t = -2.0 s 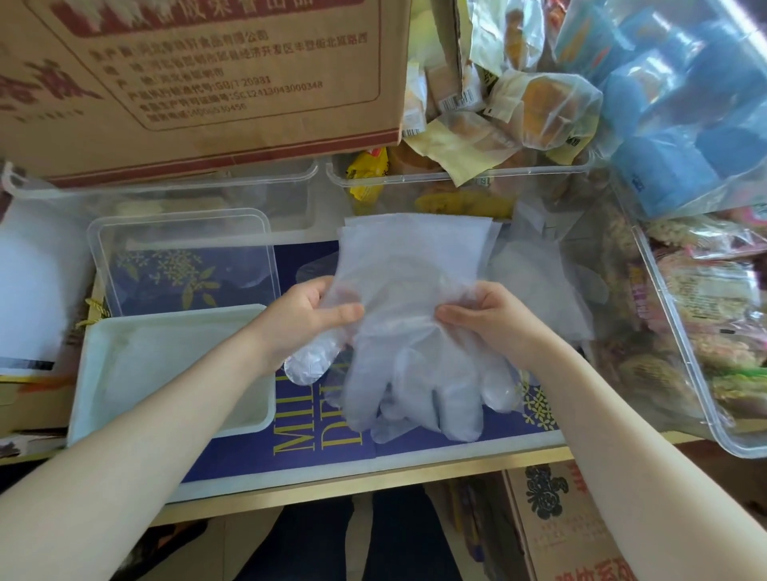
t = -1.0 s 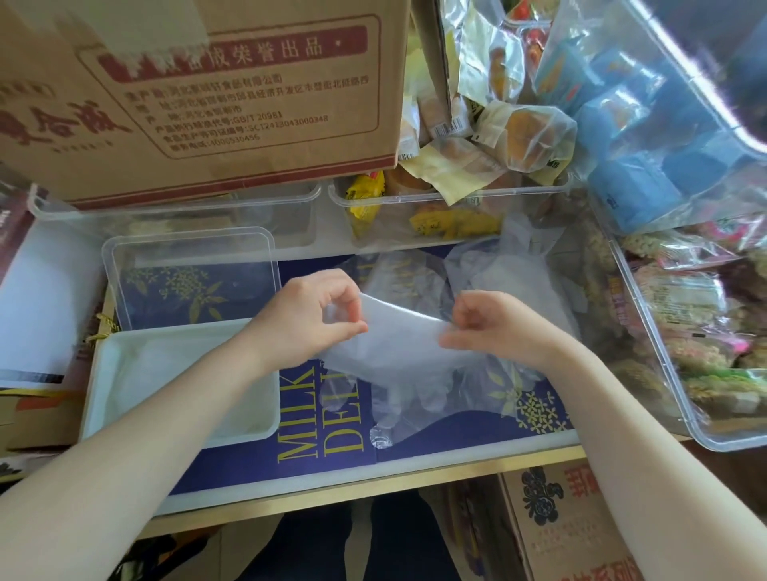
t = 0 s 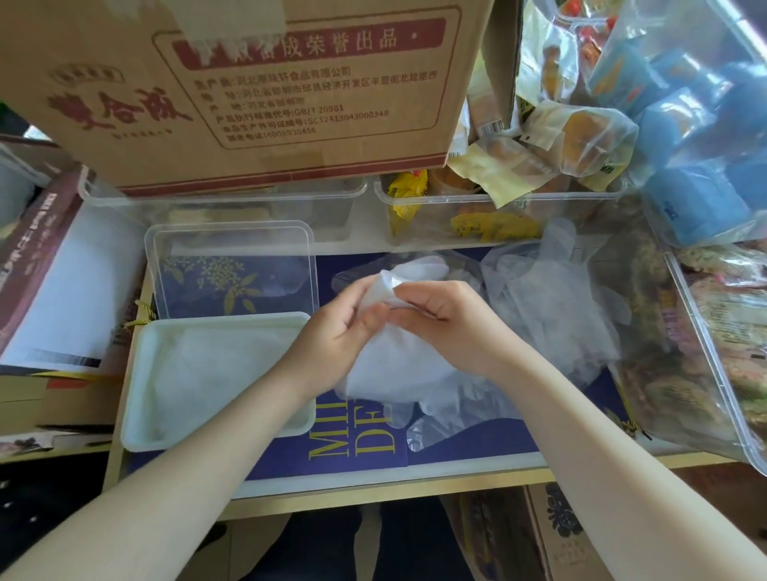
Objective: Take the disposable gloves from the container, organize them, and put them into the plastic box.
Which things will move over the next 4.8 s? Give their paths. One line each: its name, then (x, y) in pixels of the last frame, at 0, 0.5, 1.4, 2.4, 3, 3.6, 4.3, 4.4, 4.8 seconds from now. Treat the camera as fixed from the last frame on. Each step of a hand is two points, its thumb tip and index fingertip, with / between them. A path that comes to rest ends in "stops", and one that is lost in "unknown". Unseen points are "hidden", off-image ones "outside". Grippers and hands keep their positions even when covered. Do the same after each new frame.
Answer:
stack of clear disposable gloves: (393, 347) (276, 373) (202, 385) (231, 384) (215, 393) stops
clear disposable glove: hidden hidden hidden (420, 322) (441, 331) (473, 332) (497, 364) (485, 378) (404, 387)
left hand: (397, 300)/(402, 272) (270, 305)/(282, 331) (213, 429)/(214, 360) (212, 371)/(231, 325) (436, 323)/(407, 289) (440, 294)/(438, 324) (471, 347)/(484, 340) (460, 360)/(460, 347) (354, 332)/(355, 345)
right hand: (385, 307)/(420, 323) (307, 351)/(303, 301) (258, 429)/(239, 372) (401, 324)/(414, 293) (464, 327)/(464, 329) (519, 266)/(516, 262) (571, 337)/(509, 327) (534, 319)/(491, 323) (457, 329)/(451, 339)

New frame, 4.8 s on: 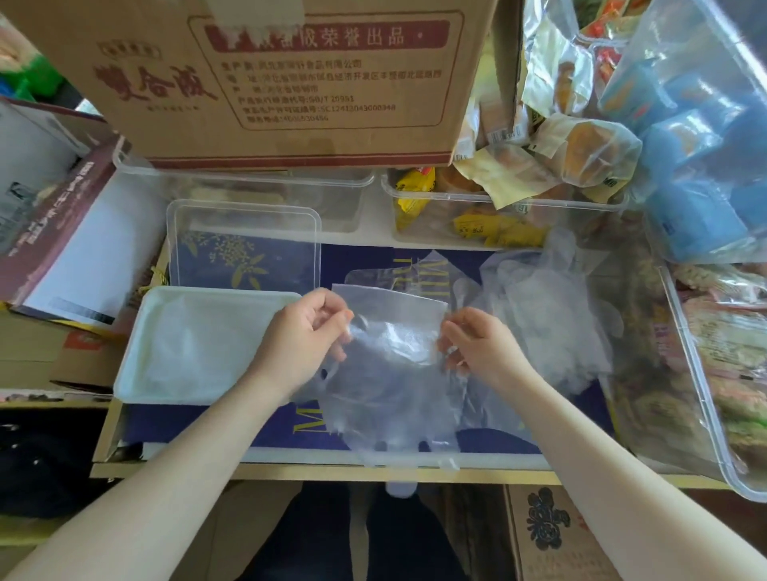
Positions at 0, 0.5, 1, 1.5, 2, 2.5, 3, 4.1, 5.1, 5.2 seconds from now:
clear disposable glove: (389, 371) (330, 332) (313, 259) (344, 236) (313, 254) (310, 251) (308, 336) (408, 299) (409, 328) (414, 328)
clear disposable glove: (437, 287) (418, 338) (432, 294) (391, 341) (359, 337) (330, 377) (314, 350) (410, 308) (415, 333) (420, 333)
left hand: (346, 311)/(345, 323) (292, 280)/(301, 282) (259, 229)/(274, 221) (338, 269)/(356, 255) (256, 197)/(281, 191) (309, 218)/(340, 233) (328, 259)/(341, 297) (343, 297)/(336, 309) (370, 277)/(381, 286) (375, 278)/(388, 285)
right hand: (447, 322)/(440, 331) (431, 280)/(457, 264) (463, 212)/(462, 244) (416, 264)/(409, 280) (368, 288)/(383, 287) (327, 311)/(311, 307) (331, 293)/(338, 286) (463, 240)/(467, 232) (527, 379)/(555, 406) (509, 389)/(541, 410)

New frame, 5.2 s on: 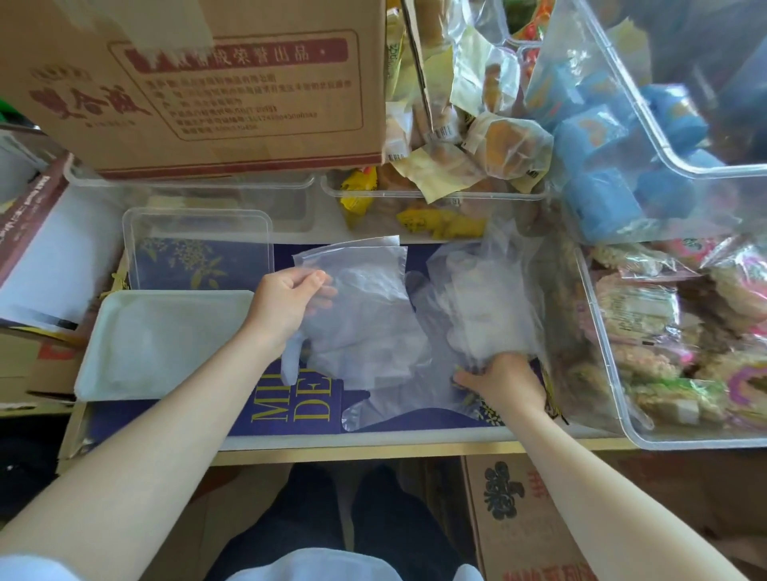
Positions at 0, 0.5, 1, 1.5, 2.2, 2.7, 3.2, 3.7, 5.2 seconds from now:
clear disposable glove: (360, 317) (324, 259) (353, 243) (391, 284) (453, 365) (492, 352) (480, 328) (443, 323) (359, 330)
clear disposable glove: (362, 321) (328, 261) hidden hidden hidden hidden hidden hidden hidden
clear disposable glove: (429, 377) (406, 333) (469, 296) (448, 307) (469, 366) hidden hidden hidden hidden
left hand: (319, 272)/(331, 278) (265, 234)/(279, 238) (345, 210)/(364, 211) (396, 221)/(414, 227) (472, 303)/(477, 318) (443, 327)/(435, 329) (413, 339)/(402, 360) (428, 273)/(421, 296) (320, 273)/(320, 272)
right hand: (456, 370)/(484, 387) (447, 335)/(449, 336) (475, 253)/(456, 261) (437, 307)/(458, 297) (436, 305)/(456, 294) (468, 269)/(499, 264) (480, 247)/(472, 206) (440, 252)/(467, 267) (452, 324)/(474, 303)

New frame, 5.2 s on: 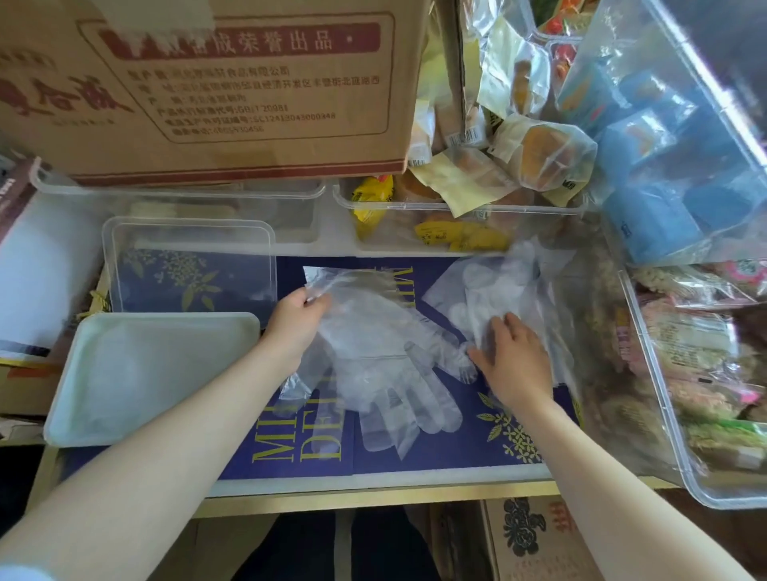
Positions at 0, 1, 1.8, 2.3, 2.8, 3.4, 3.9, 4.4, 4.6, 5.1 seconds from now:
clear disposable glove: (372, 353) (349, 287) (380, 371) (411, 353) (401, 321) (397, 306) (396, 326) (366, 340) (373, 326) (340, 361)
clear disposable glove: (503, 305) (507, 369) (434, 367) (435, 347) (409, 322) hidden hidden hidden hidden hidden
left hand: (328, 290)/(327, 288) (321, 234)/(336, 238) (402, 269)/(426, 294) (398, 307)/(397, 324) (360, 251)/(367, 269) (331, 279)/(336, 280) (312, 289)/(326, 292) (315, 263)/(284, 298) (319, 267)/(270, 283) (326, 297)/(310, 263)
right hand: (473, 346)/(495, 322) (479, 322)/(473, 331) (399, 301)/(412, 287) (424, 257)/(446, 287) (467, 306)/(418, 307) (450, 309)/(435, 294) (453, 314)/(454, 298) (435, 277)/(421, 319) (420, 296)/(412, 297) (349, 314)/(350, 287)

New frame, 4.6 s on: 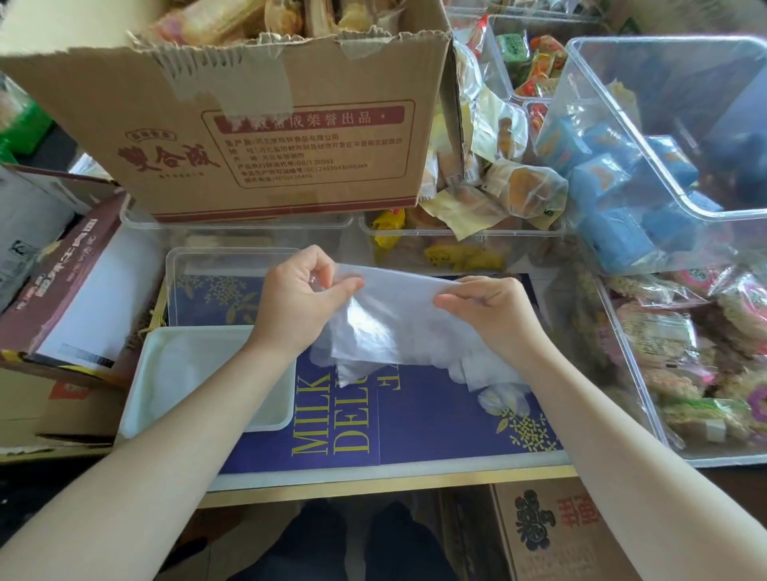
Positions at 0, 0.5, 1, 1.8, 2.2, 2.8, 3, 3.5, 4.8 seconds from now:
clear disposable glove: (401, 323) (379, 350) (360, 356) (233, 384) (244, 393) (249, 389) (236, 388) (250, 382) (195, 382)
clear disposable glove: hidden hidden (482, 334) (482, 334) (482, 334) (482, 334) (482, 334) (482, 334) (450, 378)
left hand: (359, 278)/(326, 289) (366, 300)/(359, 272) (333, 309)/(327, 262) (173, 333)/(164, 360) (206, 364)/(205, 352) (222, 404)/(233, 362) (209, 394)/(204, 394) (219, 400)/(214, 330) (443, 361)/(436, 368)
right hand: (436, 300)/(430, 300) (382, 315)/(380, 294) (345, 308)/(369, 318) (256, 360)/(251, 338) (272, 351)/(261, 341) (259, 402)/(249, 361) (218, 377)/(256, 380) (259, 404)/(271, 360) (486, 356)/(488, 372)

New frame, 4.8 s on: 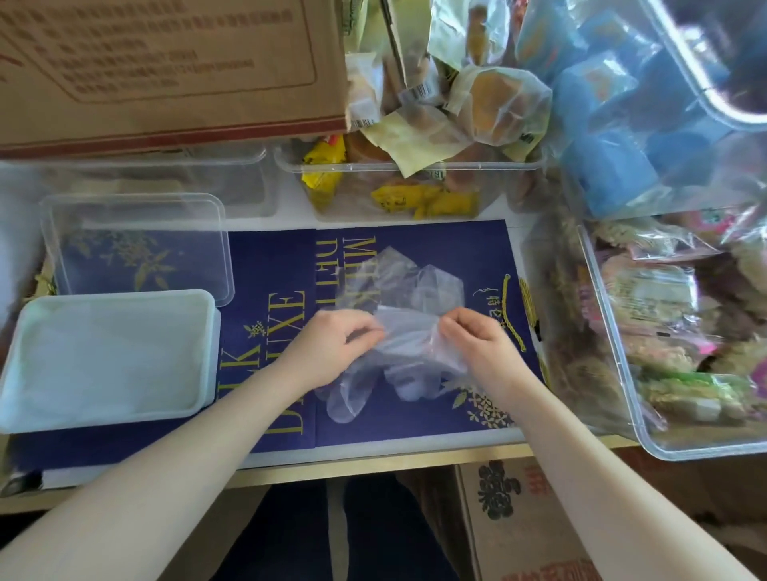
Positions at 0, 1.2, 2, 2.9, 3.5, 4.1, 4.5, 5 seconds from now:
clear disposable glove: (401, 347) (310, 353) (279, 346) (282, 346) (270, 300) (271, 236) (283, 287) (303, 300)
clear disposable glove: (407, 287) (407, 287) (384, 340) (399, 325) (399, 258) (264, 357) (118, 353) (170, 372)
left hand: (386, 331)/(381, 338) (252, 291)/(256, 305) (238, 271)/(240, 281) (240, 275)/(241, 286) (227, 226)/(225, 242) (235, 222)/(241, 223) (249, 241)/(288, 236) (239, 254)/(264, 239)
right hand: (438, 323)/(439, 343) (372, 318)/(374, 308) (380, 281)/(391, 277) (428, 268)/(439, 281) (457, 189)/(436, 229) (321, 219)/(340, 261) (269, 225)/(253, 274) (363, 196)/(392, 191)

